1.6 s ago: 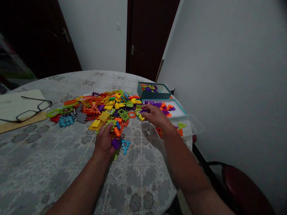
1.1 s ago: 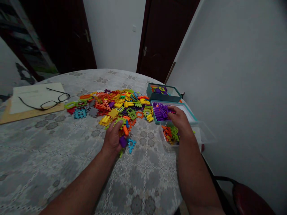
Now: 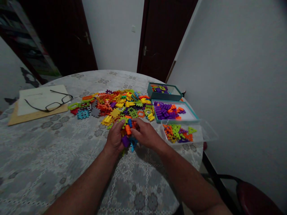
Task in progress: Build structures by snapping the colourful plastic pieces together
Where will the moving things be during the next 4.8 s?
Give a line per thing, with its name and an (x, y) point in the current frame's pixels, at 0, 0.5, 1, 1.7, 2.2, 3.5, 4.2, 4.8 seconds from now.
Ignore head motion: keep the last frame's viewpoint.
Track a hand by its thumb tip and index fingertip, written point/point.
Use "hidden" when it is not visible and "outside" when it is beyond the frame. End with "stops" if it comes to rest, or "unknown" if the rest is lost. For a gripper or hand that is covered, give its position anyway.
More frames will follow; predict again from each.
handful of mixed connector pieces: (127, 133) (127, 134) (127, 134) (126, 133) (127, 133) (129, 135) (131, 139) (130, 137)
orange ring piece: hidden (134, 123) (135, 122) (144, 116) (168, 110) hidden hidden hidden
lime green solid toothed piece: hidden hidden hidden (124, 121) (126, 122) (131, 121) (137, 125) (150, 114)
orange connector: (128, 130) (128, 132) (128, 134) (128, 134) (128, 135) (129, 135) (132, 139) (132, 138)
blue connector: (130, 123) (130, 125) (129, 129) (130, 129) (130, 129) (132, 130) hidden hidden
left hand: (127, 120)/(125, 121) (126, 120)/(128, 122) (128, 121)/(128, 122) (129, 121)/(124, 120) (129, 120)/(126, 121) (130, 123)/(129, 121) (133, 124)/(134, 123) (134, 126)/(135, 122)
right hand: (132, 130)/(129, 122) (136, 123)/(134, 118) (139, 119)/(137, 116) (149, 116)/(147, 117) (170, 113)/(168, 113) (150, 111)/(148, 109) (141, 124)/(141, 119) (155, 112)/(154, 111)

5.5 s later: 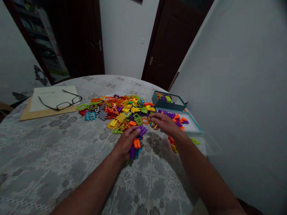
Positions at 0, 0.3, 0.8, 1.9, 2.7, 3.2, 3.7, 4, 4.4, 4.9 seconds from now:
handful of mixed connector pieces: (136, 143) (136, 145) (134, 142) (133, 140) (134, 143) (135, 149) (131, 146) (132, 145) (132, 145) (131, 143)
purple pronged connector: (142, 131) (143, 130) (153, 127) hidden hidden hidden hidden hidden hidden hidden
orange connector: (137, 143) (136, 145) (135, 141) (139, 139) (175, 121) hidden hidden hidden hidden hidden
blue connector: hidden hidden (138, 134) (137, 130) (140, 134) (145, 138) (169, 121) (174, 116) hidden hidden
left hand: (142, 130)/(142, 128) (143, 131)/(142, 130) (138, 135)/(138, 129) (138, 131)/(134, 127) (141, 131)/(137, 128) (145, 135)/(143, 129) (128, 123)/(137, 127) (129, 123)/(138, 127) (127, 123)/(136, 128) (128, 125)/(135, 129)
right hand: (151, 119)/(149, 118) (141, 134)/(140, 128) (155, 129)/(152, 126) (139, 140)/(139, 130) (173, 121)/(172, 116) (142, 143)/(140, 133) (169, 124)/(168, 116) (174, 119)/(175, 111) (142, 148)/(139, 134) (135, 158)/(131, 147)

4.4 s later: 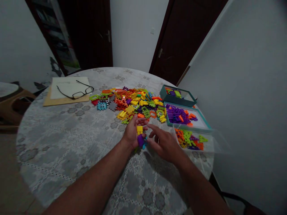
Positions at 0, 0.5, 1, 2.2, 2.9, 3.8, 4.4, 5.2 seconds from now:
purple block connector: (140, 140) (142, 140) (165, 128) hidden hidden hidden hidden hidden
yellow connector: (139, 130) (138, 129) hidden (154, 132) hidden hidden hidden hidden
lime green triangle piece: (138, 148) (138, 148) (138, 148) (138, 148) (138, 148) (140, 129) (143, 129) (143, 129)
right hand: (150, 139)/(147, 125) (143, 147)/(139, 137) (166, 127)/(163, 122) (157, 133)/(156, 133) (183, 106)/(183, 104) (139, 132)/(140, 121) (143, 110)/(146, 107) (146, 115)/(145, 113)

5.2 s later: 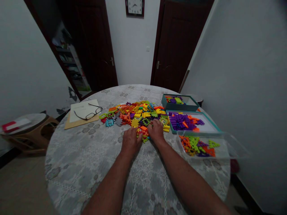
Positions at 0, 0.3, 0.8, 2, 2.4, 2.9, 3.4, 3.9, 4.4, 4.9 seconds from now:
light blue triangle piece: (146, 147) (146, 147) (147, 148) (158, 145) (161, 144) (159, 144) (155, 146) (151, 144) (153, 139) (149, 140)
handful of flat toothed pieces: (143, 133) (143, 134) (144, 134) (146, 134) (147, 135) (150, 138) (152, 139) (149, 138) (146, 134) (145, 133)
left hand: (140, 134)/(139, 128) (143, 134)/(138, 127) (146, 137)/(143, 130) (149, 134)/(148, 127) (150, 132)/(146, 126) (151, 131)/(148, 127) (152, 133)/(151, 129) (151, 132)/(149, 128) (148, 130)/(146, 127) (146, 129)/(144, 126)
right hand: (151, 125)/(149, 123) (150, 126)/(148, 125) (149, 127)/(146, 128) (153, 126)/(149, 128) (154, 126)/(150, 128) (156, 127)/(152, 129) (159, 124)/(152, 127) (155, 123)/(147, 127) (150, 124)/(146, 124) (151, 125)/(145, 128)

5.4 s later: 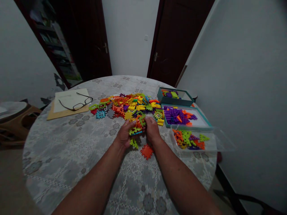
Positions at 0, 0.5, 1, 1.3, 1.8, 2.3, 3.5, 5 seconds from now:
green open-frame piece: (142, 120) (148, 118) (165, 108) (174, 95) hidden hidden hidden hidden
orange open-frame piece: hidden hidden hidden hidden (143, 121) (146, 123) (149, 121) (154, 118)
right hand: (145, 117)/(144, 121) (152, 114)/(150, 113) (169, 107)/(167, 105) (172, 99)/(171, 94) (146, 122)/(144, 118) (148, 120)/(147, 118) (151, 121)/(151, 116) (157, 118)/(154, 118)

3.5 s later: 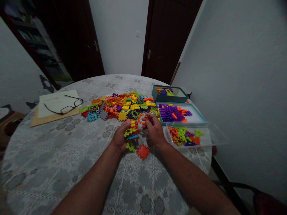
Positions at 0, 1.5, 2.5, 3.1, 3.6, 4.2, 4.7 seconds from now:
orange open-frame piece: (143, 121) (149, 117) hidden hidden hidden hidden hidden
right hand: (146, 120)/(145, 115) (151, 117)/(149, 117) (137, 128)/(135, 125) (141, 125)/(139, 123) (141, 124)/(139, 124) (140, 129)/(137, 128) (146, 120)/(146, 119)

